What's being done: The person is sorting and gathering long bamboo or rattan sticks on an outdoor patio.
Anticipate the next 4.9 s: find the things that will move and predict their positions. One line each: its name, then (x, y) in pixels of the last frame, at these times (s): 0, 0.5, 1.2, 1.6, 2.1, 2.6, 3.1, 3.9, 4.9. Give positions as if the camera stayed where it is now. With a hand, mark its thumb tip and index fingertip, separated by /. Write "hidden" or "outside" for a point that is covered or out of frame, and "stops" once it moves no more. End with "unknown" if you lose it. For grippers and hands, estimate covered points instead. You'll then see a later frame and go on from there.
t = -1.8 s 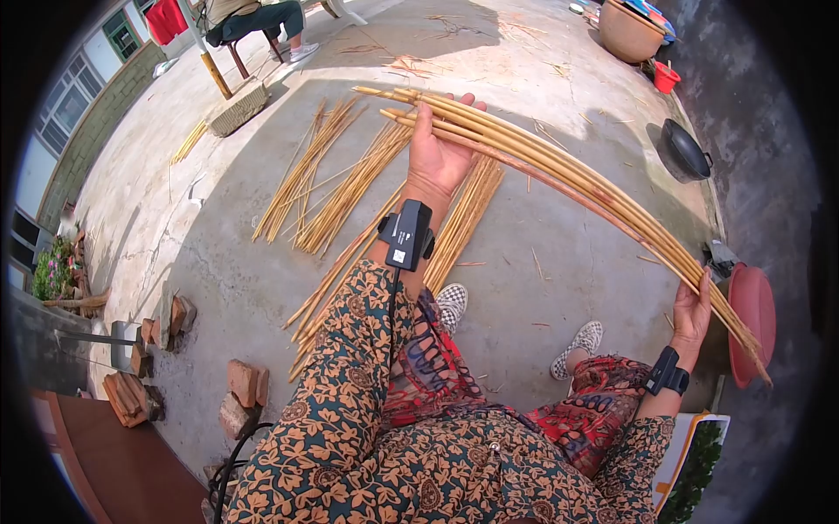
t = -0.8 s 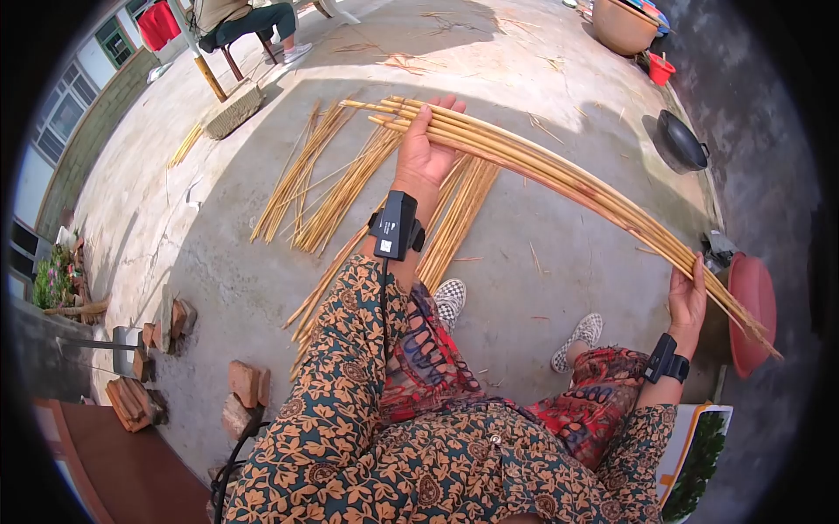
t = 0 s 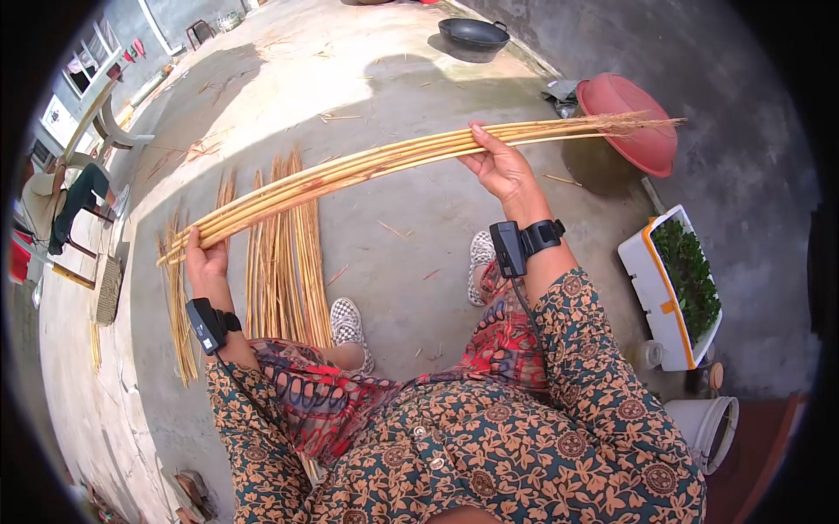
small bundle of long reed sticks: (374, 162) (365, 157) (360, 161) (365, 156) (372, 157) (351, 166) (322, 170) (325, 200) (269, 297)
left hand: (195, 225)/(198, 223) (195, 210)/(199, 200) (191, 212)/(195, 202) (197, 213)/(200, 206) (203, 213)/(207, 205) (205, 218)/(209, 214) (244, 212)/(237, 210) (309, 208)/(306, 207) (292, 361)/(292, 362)
right hand: (477, 129)/(473, 124) (477, 125)/(471, 121) (476, 128)/(468, 121) (485, 119)/(473, 114) (505, 115)/(492, 113) (494, 115)/(482, 113) (483, 110)/(474, 109) (466, 111)/(454, 113) (474, 123)/(463, 121)

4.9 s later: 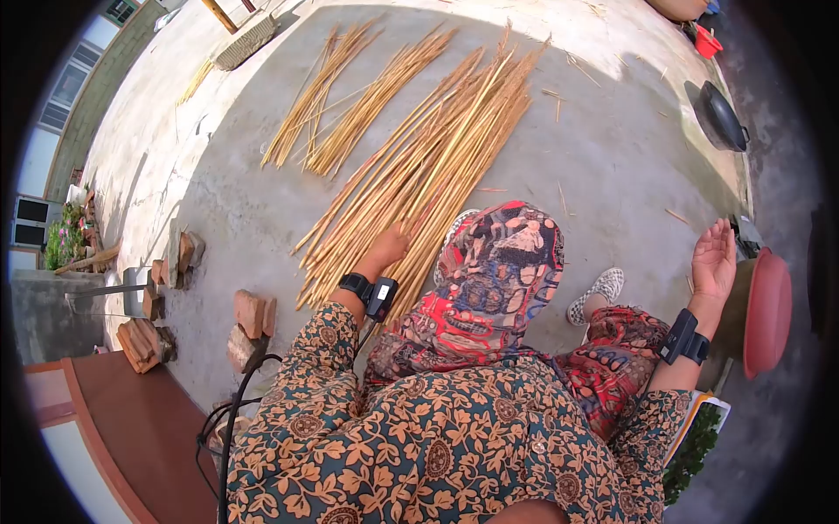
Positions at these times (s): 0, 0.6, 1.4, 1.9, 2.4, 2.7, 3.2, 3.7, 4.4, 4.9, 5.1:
small bundle of long reed sticks: (439, 164) (387, 133) (404, 119) (450, 145) (408, 96) (406, 112) (416, 79) (348, 109) (417, 113) (382, 104) (365, 99)
large pile of long reed sticks: (433, 183) (433, 183) (435, 161) (459, 177) stops
pile of shorter reed sticks: (370, 102) (370, 102) (370, 102) (370, 102) (370, 102) (370, 102) (370, 102) (370, 102) (370, 102) (375, 76) (361, 78)
left hand: (409, 235)/(406, 234) (350, 204)/(348, 201) (368, 185)/(369, 183) (427, 226)/(426, 223) (373, 185)/(369, 183) (367, 196)/(365, 196) (386, 165)/(382, 165) (325, 193)/(320, 193) (369, 192)/(366, 191) (348, 182)/(345, 179) (340, 180)/(337, 178)
right hand: (729, 233)/(724, 221) (709, 216)/(702, 205) (666, 195)/(660, 193) (662, 195)/(656, 194) (652, 195)/(646, 196) (642, 196)/(637, 199) (638, 197)/(633, 200) (634, 201)/(630, 204) (633, 202)/(630, 205) unknown

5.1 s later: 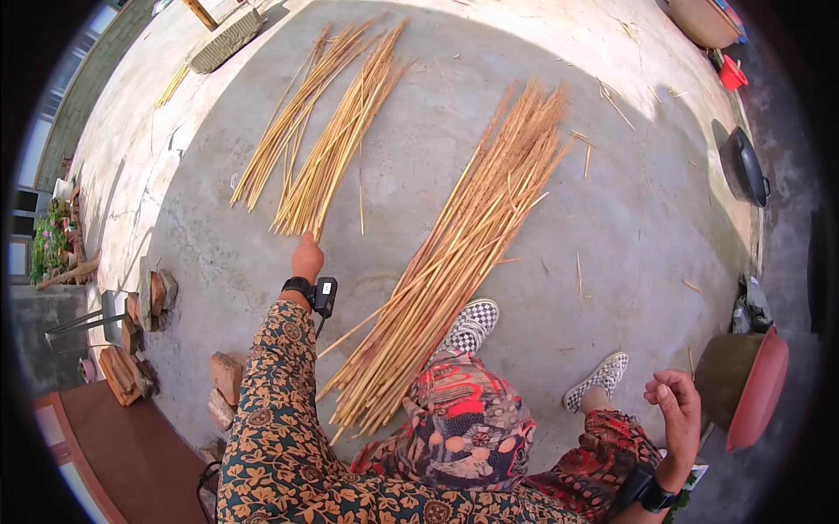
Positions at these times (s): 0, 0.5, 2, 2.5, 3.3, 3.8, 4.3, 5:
small bundle of long reed sticks: (343, 151) (367, 201) (350, 217) stops
pile of shorter reed sticks: (334, 135) (324, 155) stops
handful of tasseled reed sticks: hidden hidden hidden hidden hidden (458, 271) (479, 277) (495, 329)
left hand: (315, 244)/(312, 239) (323, 290)/(320, 286) (406, 306)/(397, 288) (444, 325)/(437, 308) (441, 324)/(433, 314) (434, 329)/(426, 307) (427, 334)/(425, 309) (403, 403)/(404, 390)
right hand: (663, 386)/(659, 377) (659, 389)/(656, 380) (648, 393)/(651, 382) (653, 409)/(658, 394) (655, 423)/(661, 409) (652, 425)/(658, 411) (650, 425)/(656, 411) (637, 419)/(643, 402)

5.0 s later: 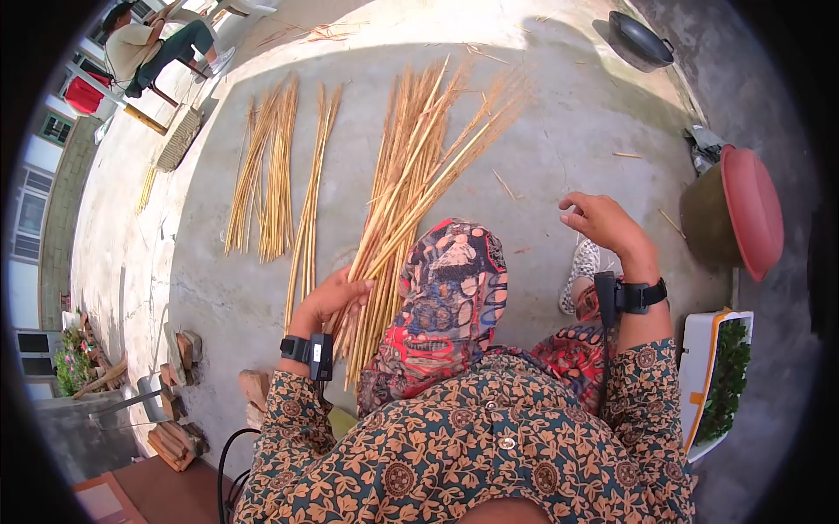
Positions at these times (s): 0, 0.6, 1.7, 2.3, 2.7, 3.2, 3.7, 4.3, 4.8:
handful of tasseled reed sticks: (413, 203) (430, 71) (633, 153) (651, 185) (668, 199) (659, 206) (656, 210) (651, 213) (645, 195)
left hand: (373, 282)/(375, 279) (405, 138)/(393, 115) (629, 198)/(627, 187) (586, 228)/(589, 219) (568, 192)/(565, 184) (557, 212)/(550, 206) (544, 202)/(537, 202) (531, 220)/(522, 216) (551, 241)/(543, 240)
right hand: (568, 218)/(568, 208) (557, 203)/(552, 197) (617, 148)/(599, 150) (663, 158)/(655, 148) (689, 174)/(687, 163) (687, 179)/(685, 170) (684, 182)/(681, 176) (678, 187)/(675, 182) (658, 173)/(650, 163)

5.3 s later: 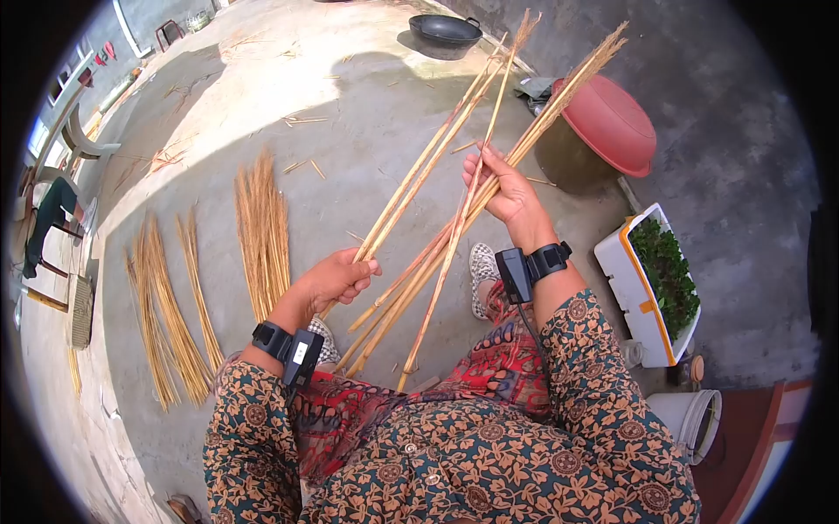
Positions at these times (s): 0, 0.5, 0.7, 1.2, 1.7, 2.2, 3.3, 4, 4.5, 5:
handful of tasseled reed sticks: (482, 194) (486, 191) (479, 201) (483, 202) (484, 196) (472, 214) (458, 211) (463, 218) (490, 226) (488, 223)
thin bunch of reed sticks: (422, 168) (411, 168) (396, 182) (401, 208) (414, 207) (360, 199) (415, 195) (406, 189) (382, 191) (390, 200)
left hand: (379, 262)/(376, 271) (377, 259)/(377, 270) (373, 259)/(374, 270) (378, 271)/(384, 280) (386, 275)/(393, 286) (355, 248)/(357, 257) (401, 256)/(400, 262) (389, 247)/(385, 255) (370, 247)/(366, 259) (373, 255)/(376, 264)
right hand: (485, 151)/(481, 147) (488, 151)/(492, 149) (488, 153)/(492, 154) (499, 154)/(503, 154) (498, 152)/(501, 152) (501, 155)/(498, 158) (475, 144)/(474, 145) (481, 147)/(466, 153) (522, 141)/(509, 153) (532, 143)/(518, 154)

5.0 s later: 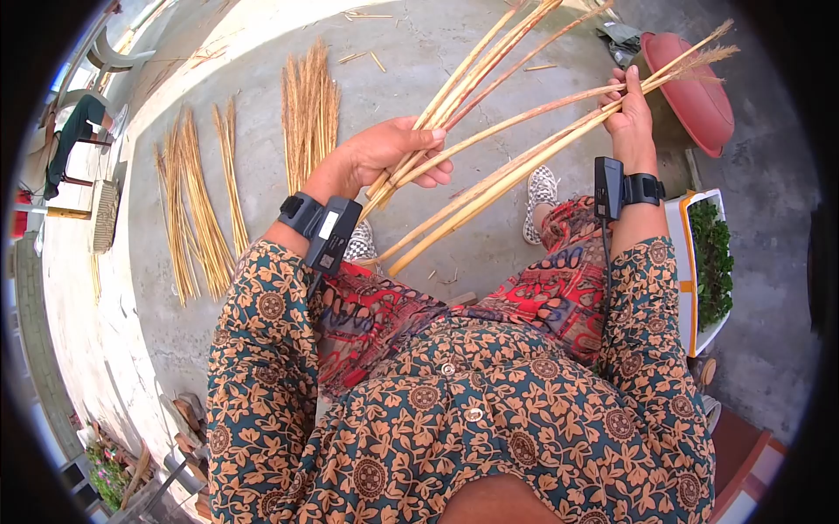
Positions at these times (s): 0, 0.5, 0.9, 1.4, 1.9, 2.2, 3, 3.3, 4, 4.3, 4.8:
handful of tasseled reed sticks: (570, 135) (579, 123) (577, 118) (581, 115) (570, 119) (563, 130) (570, 137) (570, 135) (593, 146) (588, 132) (562, 147)
thin bunch of reed sticks: (475, 72) (505, 69) (530, 51) (525, 44) (444, 45) (423, 70) (464, 107) (471, 119) (454, 87) (421, 52) (437, 91)
left hand: (444, 130)/(444, 144) (455, 142)/(451, 148) (454, 150)/(450, 155) (442, 149)/(437, 157) (420, 135)/(410, 136) (409, 136)/(402, 139) (405, 182)/(404, 182) (410, 192)/(414, 192) (399, 170)/(395, 169) (383, 146)/(377, 151) (411, 161)/(405, 163)
right hand: (631, 67)/(615, 73) (628, 64)/(612, 71) (622, 66)/(608, 70) (624, 72)/(610, 71) (628, 75)/(614, 72) (631, 78)/(618, 76) (642, 92)/(628, 88) (644, 92)/(631, 88) (646, 87)/(630, 91) (638, 93)/(632, 91) (615, 73)/(603, 74)

